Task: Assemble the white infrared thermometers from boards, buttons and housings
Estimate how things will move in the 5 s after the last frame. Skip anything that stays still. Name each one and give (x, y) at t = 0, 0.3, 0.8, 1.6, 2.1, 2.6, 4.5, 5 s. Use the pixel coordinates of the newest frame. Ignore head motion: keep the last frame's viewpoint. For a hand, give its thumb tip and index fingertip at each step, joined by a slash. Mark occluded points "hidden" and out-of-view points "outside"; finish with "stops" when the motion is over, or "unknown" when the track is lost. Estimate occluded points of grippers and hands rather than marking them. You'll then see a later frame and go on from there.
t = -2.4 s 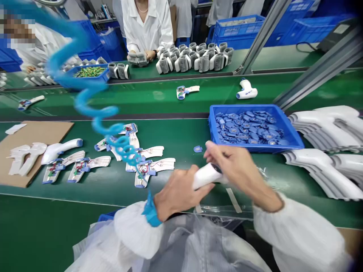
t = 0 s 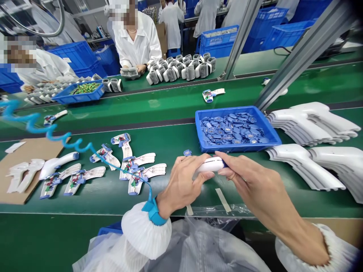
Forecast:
white infrared thermometer: (209, 165) (211, 172) (206, 175) (183, 171) (153, 95) (232, 100) stops
housing half with circuit board: (213, 94) (213, 94) (213, 94) (213, 94) (241, 76) (193, 78) (192, 172) (197, 177)
left hand: (213, 170)/(214, 162) (209, 173)/(207, 167) (196, 155)/(192, 169) (174, 135)/(179, 154) (143, 97)/(146, 109) (181, 103)/(177, 111) (198, 167)/(200, 171) (208, 186)/(198, 175)
right hand: (223, 168)/(211, 158) (221, 174)/(218, 169) (210, 180)/(208, 175) (187, 175)/(191, 181) (212, 86)/(215, 86) (192, 107)/(199, 110) unknown

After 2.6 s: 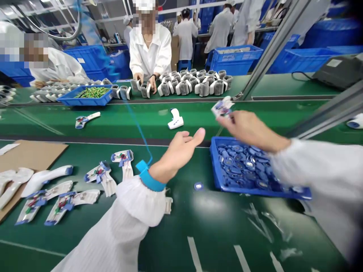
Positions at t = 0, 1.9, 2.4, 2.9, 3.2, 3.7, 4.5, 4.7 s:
housing half with circuit board: (223, 108) outside outside outside hidden hidden outside (186, 268)
white housing cover: hidden hidden (219, 233) (225, 233) outside outside (189, 245) (189, 223)
left hand: (201, 132)/(194, 138) (223, 230)/(220, 226) (233, 258)/(216, 228) (233, 248)/(216, 227) outside outside/(242, 254) (188, 253)/(184, 235) (180, 233)/(184, 227)

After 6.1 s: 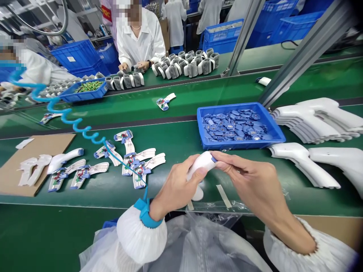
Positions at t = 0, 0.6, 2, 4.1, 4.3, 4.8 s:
housing half with circuit board: (200, 169) (202, 180) (145, 90) (182, 93) stops
housing half with circuit board: (166, 101) (166, 101) (166, 101) (193, 171) (197, 181) (189, 172)
white housing cover: (200, 168) (202, 180) (145, 90) (182, 93) stops
white housing cover: hidden hidden hidden hidden (201, 172) (193, 170)
blue oval cap: (214, 158) hidden hidden (169, 93) stops
left hand: (207, 167)/(208, 160) (191, 157)/(188, 173) (124, 86)/(130, 97) (201, 163)/(201, 169) (206, 175)/(202, 171) (200, 180)/(201, 175)
right hand: (218, 160)/(211, 157) (204, 182)/(202, 179) (195, 84)/(198, 87) unknown

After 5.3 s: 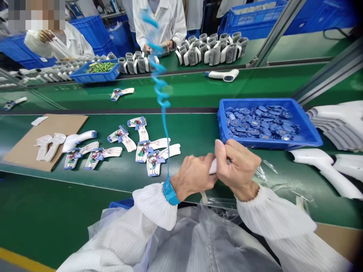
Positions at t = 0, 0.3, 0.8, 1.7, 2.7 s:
housing half with circuit board: (214, 167) (215, 164) (217, 172) (211, 152) (213, 171)
white housing cover: (214, 167) (214, 163) (219, 172) (216, 150) (219, 170)
blue oval cap: hidden hidden hidden (230, 141) (245, 181)
left hand: (217, 173)/(214, 164) (222, 174)/(213, 164) (207, 170)/(211, 167) (225, 152)/(223, 143) (206, 148)/(204, 160)
right hand: (221, 141)/(227, 165) (215, 139)/(216, 159) (234, 123)/(234, 123) (228, 146)/(224, 140) (227, 160)/(226, 181)

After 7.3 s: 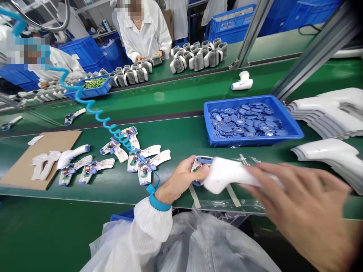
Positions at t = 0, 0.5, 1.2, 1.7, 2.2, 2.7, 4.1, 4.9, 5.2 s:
housing half with circuit board: (201, 168) (213, 183) (209, 176) (202, 171) (196, 168) (196, 153) (215, 165) (207, 168) (198, 176)
white housing cover: hidden (217, 175) (208, 172) (202, 171) (195, 169) (197, 155) (215, 165) (207, 166) (198, 176)
blue oval cap: hidden hidden hidden hidden hidden (224, 121) hidden (234, 192) (212, 147)
left hand: (214, 167)/(212, 164) (217, 184)/(212, 161) (215, 184)/(202, 177) (207, 177)/(203, 170) (190, 174)/(189, 166) (196, 162)/(192, 152) (220, 168)/(214, 164) (198, 153)/(196, 160) (193, 141)/(192, 160)

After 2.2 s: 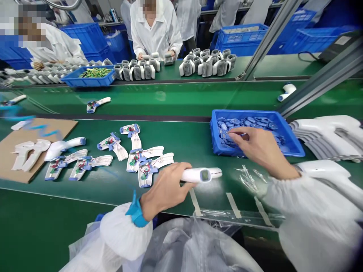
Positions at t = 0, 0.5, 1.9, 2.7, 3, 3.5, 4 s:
housing half with circuit board: (200, 175) (202, 160) (220, 174) (212, 176) (202, 184) (177, 111) (170, 84)
housing half with circuit board: (98, 104) (98, 104) (98, 104) (98, 104) (98, 104) (98, 104) (148, 93)
white housing cover: (199, 177) (203, 162) (220, 175) (213, 175) (202, 184) (177, 111) (170, 84)
blue oval cap: hidden (233, 131) hidden (241, 205) (221, 156) (198, 102) hidden
left hand: (195, 181)/(194, 173) (202, 170)/(199, 159) (226, 179)/(220, 173) (208, 161)/(203, 167) (200, 148)/(197, 167) (165, 97)/(163, 110) (151, 91)/(150, 95)

